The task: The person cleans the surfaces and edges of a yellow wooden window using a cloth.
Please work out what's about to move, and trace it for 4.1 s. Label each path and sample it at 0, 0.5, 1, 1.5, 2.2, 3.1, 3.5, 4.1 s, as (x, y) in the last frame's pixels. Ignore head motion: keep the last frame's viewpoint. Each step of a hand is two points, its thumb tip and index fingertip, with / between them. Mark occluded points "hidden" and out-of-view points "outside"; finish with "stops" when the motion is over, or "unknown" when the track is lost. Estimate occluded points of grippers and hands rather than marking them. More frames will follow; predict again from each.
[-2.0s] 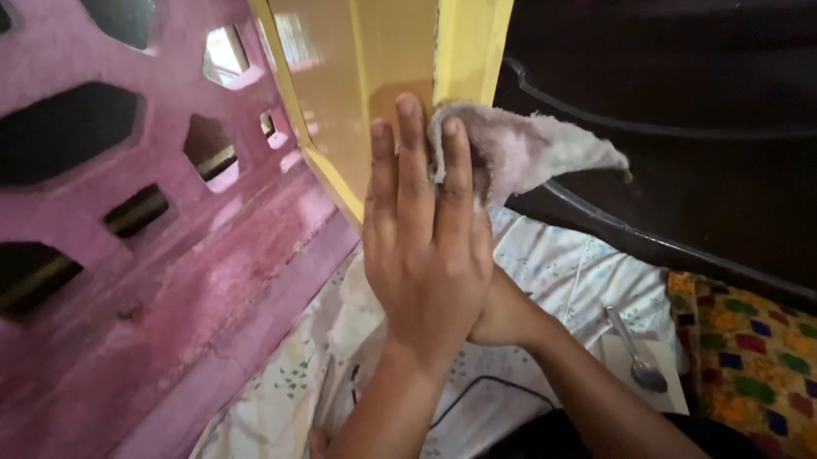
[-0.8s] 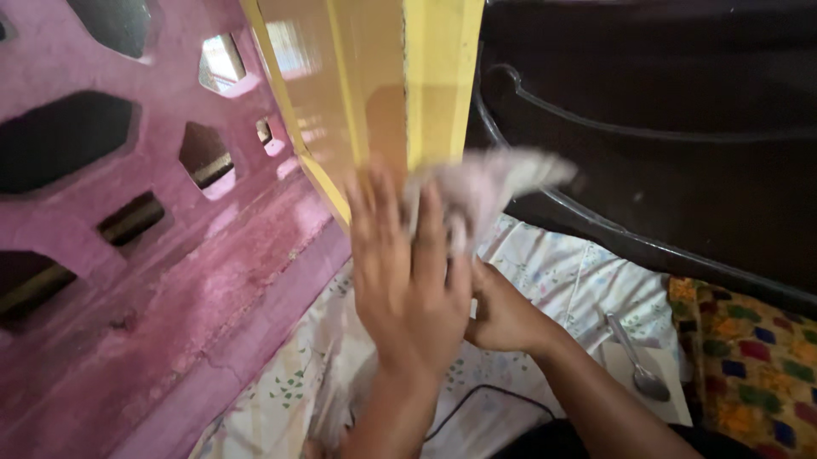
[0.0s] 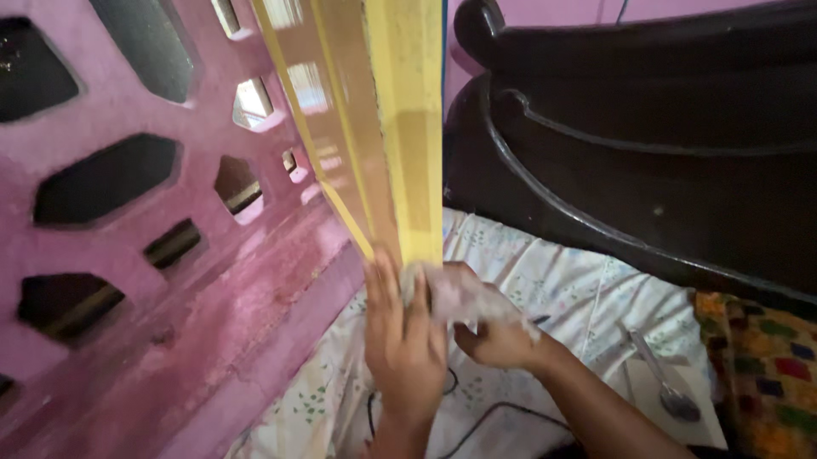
grey cleaning cloth: (457, 293) (451, 285) (380, 337) (219, 253) (485, 275) outside (365, 124) (353, 125)
left hand: (432, 297)/(418, 256) (436, 304)/(415, 264) (369, 370)/(361, 323) (202, 324)/(144, 219) (316, 340)/(350, 254) (330, 309)/(319, 267) (315, 310)/(301, 269) (308, 314)/(292, 274)
right hand: (462, 330)/(425, 285) (462, 323)/(425, 271) (473, 308)/(420, 247) (464, 292)/(414, 237) (464, 353)/(496, 259) (350, 22)/outside (372, 207)/(369, 122) (361, 210)/(346, 132)

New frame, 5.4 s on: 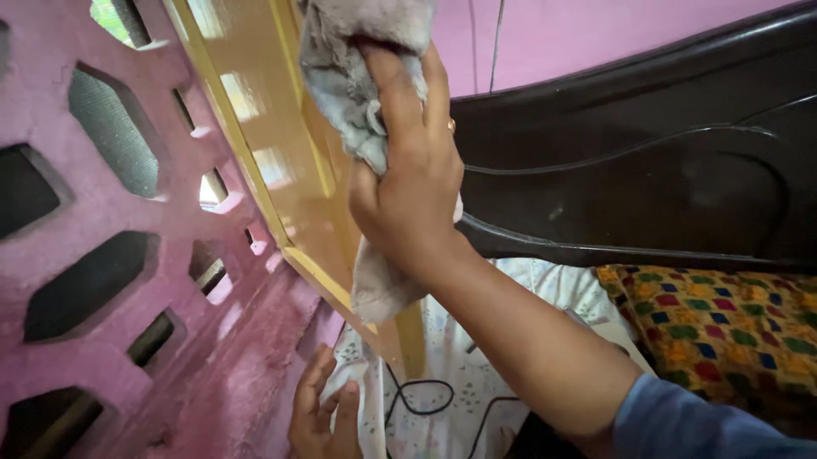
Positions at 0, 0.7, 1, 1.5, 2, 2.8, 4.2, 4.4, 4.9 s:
grey cleaning cloth: (357, 83) (383, 237) (405, 362) (360, 337) (377, 303) (347, 211) (371, 297) (400, 366) (399, 364)
left hand: (352, 386)/(324, 354) (388, 383)/(363, 345) (401, 390)/(372, 351) (377, 353)/(341, 319) (390, 305)/(368, 283) (370, 242)/(341, 208) (392, 299)/(363, 278) (413, 361)/(389, 339) (415, 357)/(389, 336)
right hand: (382, 186)/(392, 100) (396, 301)/(398, 248) (430, 415)/(414, 367) (404, 384)/(423, 320) (397, 355)/(384, 304) (430, 351)/(391, 319) (424, 329)/(393, 318) stops

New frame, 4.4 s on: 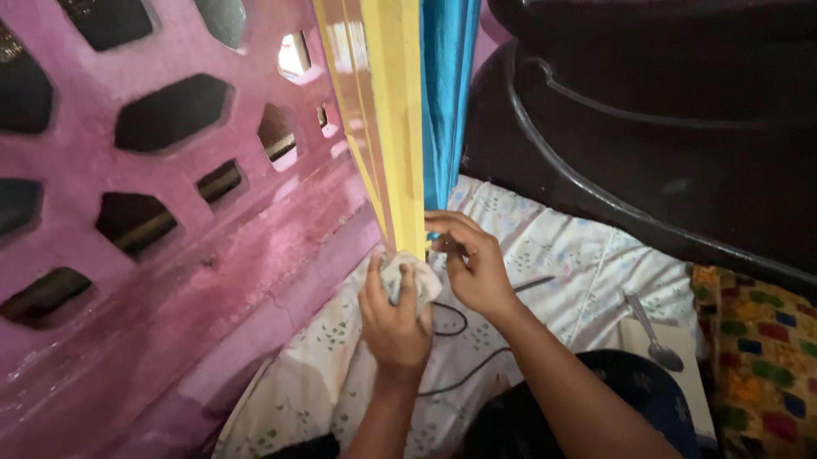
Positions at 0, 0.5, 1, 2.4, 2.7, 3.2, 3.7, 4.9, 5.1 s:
grey cleaning cloth: (411, 277) (410, 274) (420, 219) (422, 271) (438, 128) (388, 247) (406, 222) (397, 171) (377, 140)
left hand: (427, 277)/(408, 245) (430, 275)/(410, 243) (434, 228)/(416, 193) (435, 270)/(428, 242) (435, 167)/(429, 117) (396, 267)/(384, 227) (414, 216)/(412, 198) (408, 166)/(399, 170) (387, 137)/(381, 141)
right hand: (455, 249)/(424, 227) (457, 253)/(429, 228) (461, 254)/(434, 232) (463, 241)/(446, 230) (462, 238)/(448, 231) (476, 218)/(460, 220) (471, 212)/(467, 215) (499, 195)/(486, 187) (508, 196)/(501, 174)

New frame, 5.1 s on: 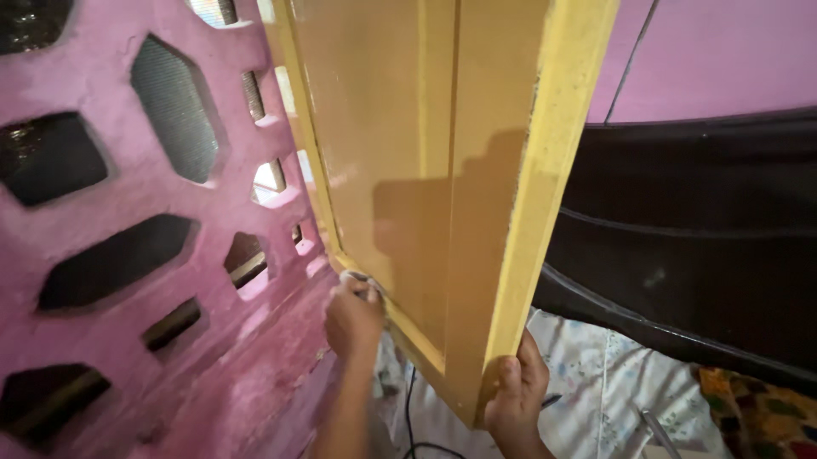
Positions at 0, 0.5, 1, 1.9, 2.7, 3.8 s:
grey cleaning cloth: (361, 288) (338, 261) (411, 326) (452, 266) (448, 318) (489, 42)
left hand: (372, 286)/(365, 289) (353, 268)/(346, 262) (427, 334)/(423, 319) (473, 304)/(455, 263) (455, 328)/(461, 290) (475, 122)/(481, 67)
right hand: (511, 354)/(497, 324) (508, 357)/(499, 319) (496, 355)/(479, 331) (484, 363)/(465, 368) (473, 367)/(467, 379) (461, 378)/(463, 391)

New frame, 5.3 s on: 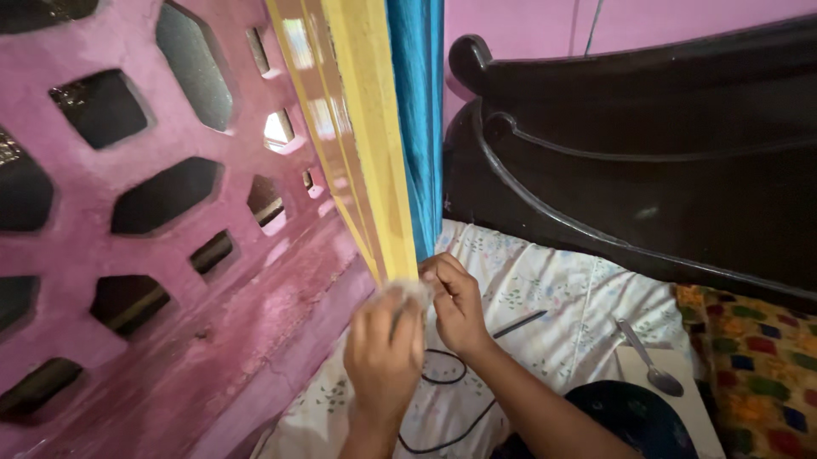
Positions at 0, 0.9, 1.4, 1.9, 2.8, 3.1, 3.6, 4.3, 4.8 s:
grey cleaning cloth: (406, 301) (374, 359) (372, 298) (363, 268) (381, 298) (433, 370) (294, 359) (214, 347) (211, 454)
left hand: (418, 301)/(415, 290) (371, 347)/(369, 341) (357, 279)/(368, 274) (346, 241)/(359, 243) (362, 257)/(381, 253) (388, 316)/(412, 308) (224, 320)/(262, 302) (139, 240)/(141, 249) (143, 372)/(145, 394)
right hand: (427, 273)/(427, 290) (416, 292)/(411, 269) (411, 295)/(419, 268) (415, 293)/(426, 267) (411, 286)/(416, 267) (411, 291)/(418, 270) (329, 434)/(350, 332) (180, 368)/(161, 286) (200, 449)/(177, 417)

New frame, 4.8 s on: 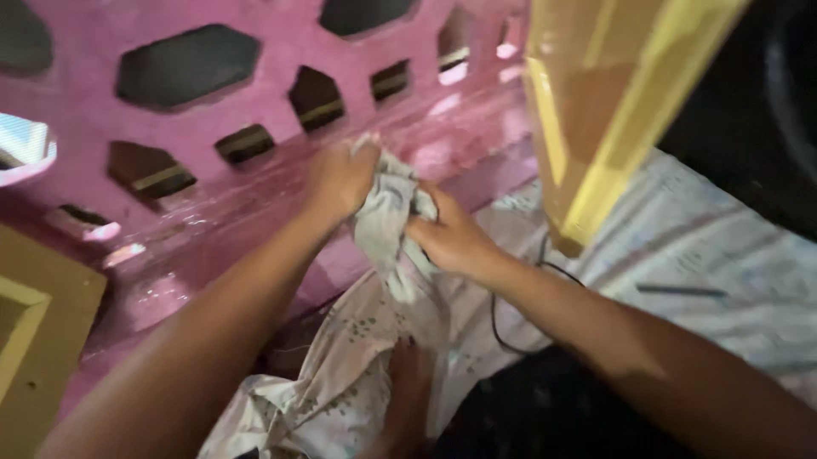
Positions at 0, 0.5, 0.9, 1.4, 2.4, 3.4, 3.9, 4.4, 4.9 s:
grey cleaning cloth: (396, 227) (344, 292) (270, 422) outside (55, 431) (83, 353) (48, 455) outside (77, 355)
left hand: (375, 138)/(364, 160) (288, 240)/(265, 234) (176, 442)/(144, 447) outside outside outside outside outside outside
right hand: (396, 215)/(387, 184) (356, 265)/(328, 261) (294, 381)/(259, 374) (212, 425)/(181, 394) (79, 392)/(61, 349) (82, 404)/(72, 347) outside outside (112, 399)/(55, 353)

